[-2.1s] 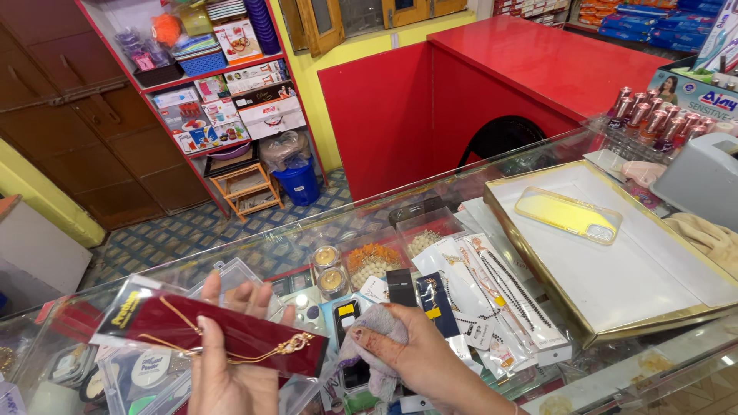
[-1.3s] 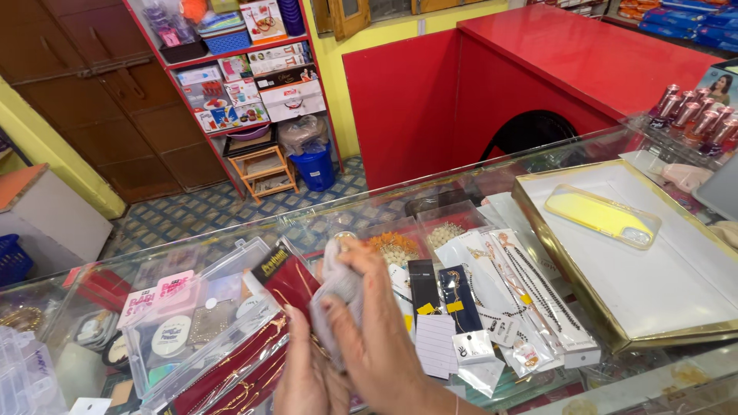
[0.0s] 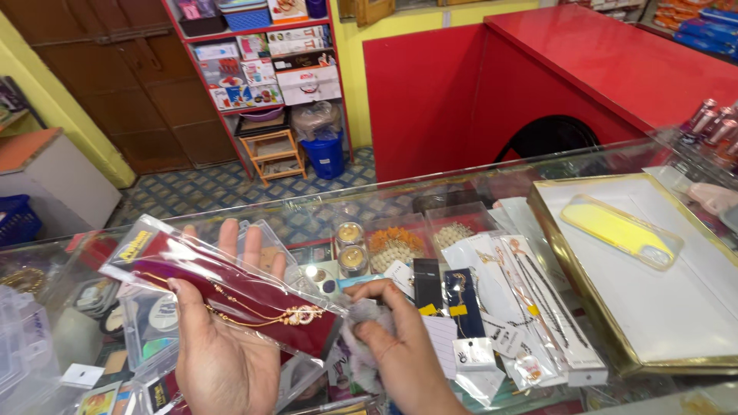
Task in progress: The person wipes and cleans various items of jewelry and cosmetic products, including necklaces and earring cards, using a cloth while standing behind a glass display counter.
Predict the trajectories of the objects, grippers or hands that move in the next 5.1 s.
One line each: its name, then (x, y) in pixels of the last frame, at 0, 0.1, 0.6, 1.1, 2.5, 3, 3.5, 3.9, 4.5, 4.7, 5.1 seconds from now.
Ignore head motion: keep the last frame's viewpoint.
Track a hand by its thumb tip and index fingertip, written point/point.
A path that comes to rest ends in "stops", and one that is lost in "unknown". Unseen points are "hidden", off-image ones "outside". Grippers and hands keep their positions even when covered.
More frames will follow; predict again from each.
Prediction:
grey-lilac cleaning cloth: (364, 340) (359, 342) (351, 342) (366, 326) hidden hidden (360, 315) (461, 292) (463, 302) (463, 301) (479, 273)
maroon packet with gold pendant necklace: (228, 290) (215, 292) (217, 327) (257, 361) (260, 394) (265, 398) (311, 348) stops
maroon packet with thin gold chain: (428, 297) (428, 297) (428, 297) (428, 297) (428, 297) (428, 297) (428, 297) (428, 297) (442, 283) (440, 280) (414, 254)
left hand: (171, 282)/(187, 231) (165, 286)/(171, 240) (183, 326)/(138, 307) (186, 387)/(188, 387) outside outside (303, 347)/(294, 328) (424, 306)/(414, 287) (443, 303)/(413, 274) (438, 283)/(414, 257) (411, 227)/(397, 228)
right hand: (359, 326)/(352, 303) (357, 319)/(339, 302) (326, 316)/(321, 321) (337, 305)/(339, 313) (320, 338)/(327, 324) (325, 343)/(335, 326) (356, 315)/(358, 303) (457, 291)/(451, 282) (455, 319)/(455, 290) (457, 318)/(455, 288) (468, 278)/(466, 261)

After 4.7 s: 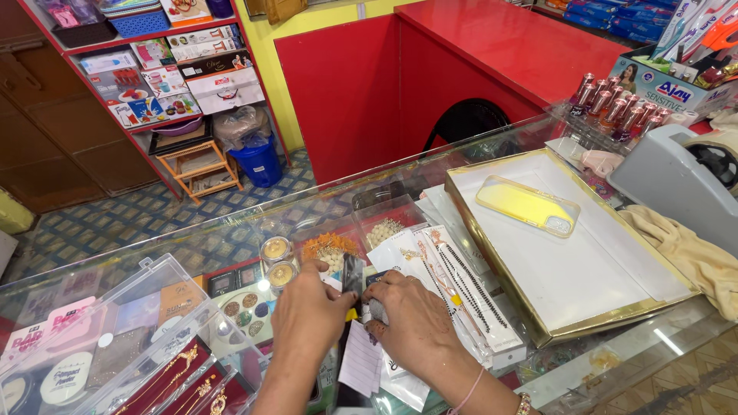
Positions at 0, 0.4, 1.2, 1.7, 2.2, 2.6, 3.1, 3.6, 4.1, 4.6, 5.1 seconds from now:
grey-lilac cleaning cloth: (377, 311) (387, 280) (360, 276) (282, 319) (329, 295) (376, 260) (283, 311) (269, 343) (286, 341) (328, 327) (277, 392)
maroon packet with thin gold chain: (351, 294) (310, 277) (247, 314) (265, 265) (312, 364) (286, 275) (235, 300) (214, 325) (196, 333) (148, 361) (99, 384)
left hand: (351, 297)/(325, 272) (306, 246)/(293, 248) (174, 253)/(262, 226) (241, 291)/(292, 252) (296, 305)/(347, 306) (209, 301)/(267, 264) (218, 298)/(244, 255) (141, 314)/(203, 249) (98, 325)/(155, 257) outside/(47, 279) outside
right hand: (372, 330)/(368, 298) (376, 287)/(374, 269) (344, 282)/(345, 256) (278, 363)/(269, 305) (309, 289)/(304, 257) (371, 240)/(368, 237) (268, 306)/(282, 256) (251, 360)/(251, 294) (269, 354)/(276, 289) (332, 301)/(317, 294) (244, 374)/(246, 380)

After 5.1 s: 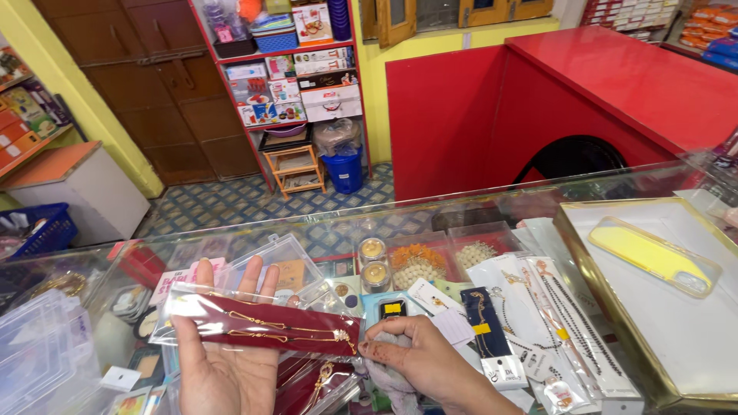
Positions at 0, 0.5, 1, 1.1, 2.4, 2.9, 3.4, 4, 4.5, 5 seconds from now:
grey-lilac cleaning cloth: (390, 371) (370, 347) (368, 349) (363, 348) hidden hidden hidden hidden hidden (487, 320)
maroon packet with thin gold chain: (263, 323) (262, 348) (267, 351) (264, 355) (259, 357) (260, 358) (264, 351) stops
left hand: (168, 311)/(202, 258) (192, 368)/(162, 365) (199, 381)/(181, 371) (201, 390)/(176, 375) (243, 401)/(201, 366) (246, 401)/(210, 371) (259, 396)/(212, 375) (257, 398)/(220, 371) (276, 378)/(250, 353) (491, 392)/(477, 345)
right hand: (365, 347)/(363, 354) (355, 325)/(350, 335) (350, 322)/(352, 316) (348, 324)/(351, 318) (327, 338)/(334, 320) (323, 334)/(334, 316) (325, 332)/(327, 308) (325, 330)/(325, 306) (335, 323)/(325, 298) (488, 286)/(484, 272)

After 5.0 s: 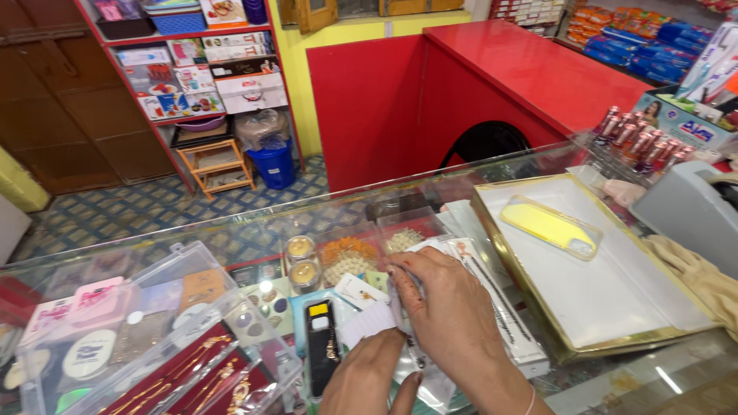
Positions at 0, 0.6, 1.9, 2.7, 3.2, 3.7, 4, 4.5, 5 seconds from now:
grey-lilac cleaning cloth: (398, 309) (440, 310) (372, 312) (356, 306) (283, 326) (320, 345) (308, 314) (271, 356) (275, 381)
navy necklace packet: (411, 306) (408, 294) (301, 309) (251, 335) (245, 301) (239, 350) (249, 351) (214, 359) (154, 372)
left hand: (412, 377)/(397, 332) (434, 347)/(424, 320) (241, 290)/(283, 273) (209, 294)/(250, 257) (236, 305)/(298, 283) (197, 302)/(255, 267) (216, 308)/(260, 277) (168, 321)/(225, 276) (88, 343)/(144, 288)
right hand: (396, 275)/(394, 261) (440, 278)/(432, 268) (354, 316)/(356, 280) (366, 275)/(352, 269) (270, 369)/(272, 328) (316, 369)/(314, 338) (294, 327)/(300, 292) (267, 389)/(264, 355) (271, 388)/(268, 352)

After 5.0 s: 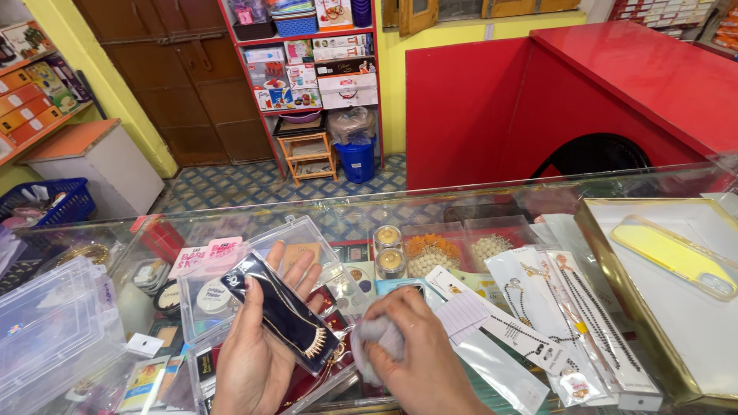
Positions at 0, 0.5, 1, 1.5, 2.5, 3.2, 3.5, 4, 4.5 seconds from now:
grey-lilac cleaning cloth: (376, 346) (367, 349) (374, 361) (383, 355) (381, 360) (390, 360) (433, 331) (560, 309) (579, 317)
navy necklace packet: (283, 314) (290, 308) (305, 340) (345, 306) (356, 309) (355, 309) (357, 300) stops
left hand: (246, 277)/(280, 243) (250, 288)/(293, 273) (251, 321)/(248, 311) (314, 283)/(319, 273) (363, 326)/(339, 278) (361, 314)/(336, 271) (407, 300)/(400, 262) (527, 308)/(538, 271) (543, 322)/(534, 292)
right hand: (372, 351)/(371, 318) (350, 331)/(346, 327) (357, 357)/(354, 330) (391, 380)/(377, 329) (393, 387)/(379, 334) (396, 350)/(379, 318) (441, 320)/(431, 303) (565, 319)/(567, 284) (587, 334)/(601, 301)

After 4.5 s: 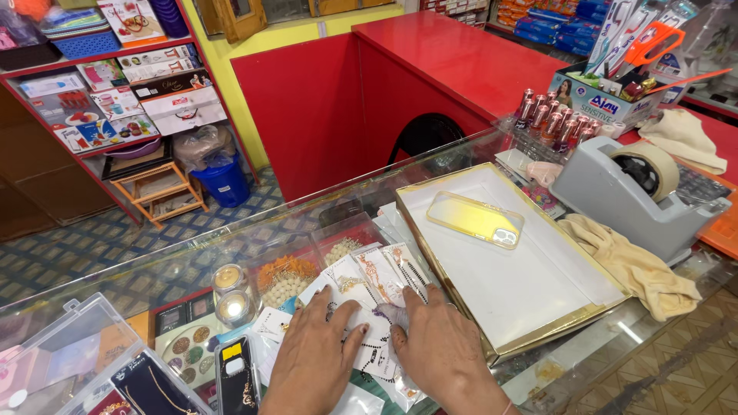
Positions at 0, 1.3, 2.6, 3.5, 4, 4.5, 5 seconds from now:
grey-lilac cleaning cloth: (392, 316) (406, 311) (382, 309) (302, 319) (232, 395) (283, 387) (231, 385)
white card with black bead necklace: (355, 294) (356, 328) (334, 308) (291, 277) (203, 290) (185, 345) (211, 307)
left hand: (363, 332)/(355, 302) (333, 320)/(360, 298) (306, 304)/(332, 288) (275, 311)/(293, 285) (181, 304)/(213, 264) (191, 318)/(199, 262) (177, 308)/(256, 291)
right hand: (398, 332)/(409, 293) (416, 332)/(412, 284) (370, 318)/(373, 298) (304, 270)/(303, 260) (207, 406)/(212, 322) (259, 381)/(245, 357) (218, 396)/(218, 327)

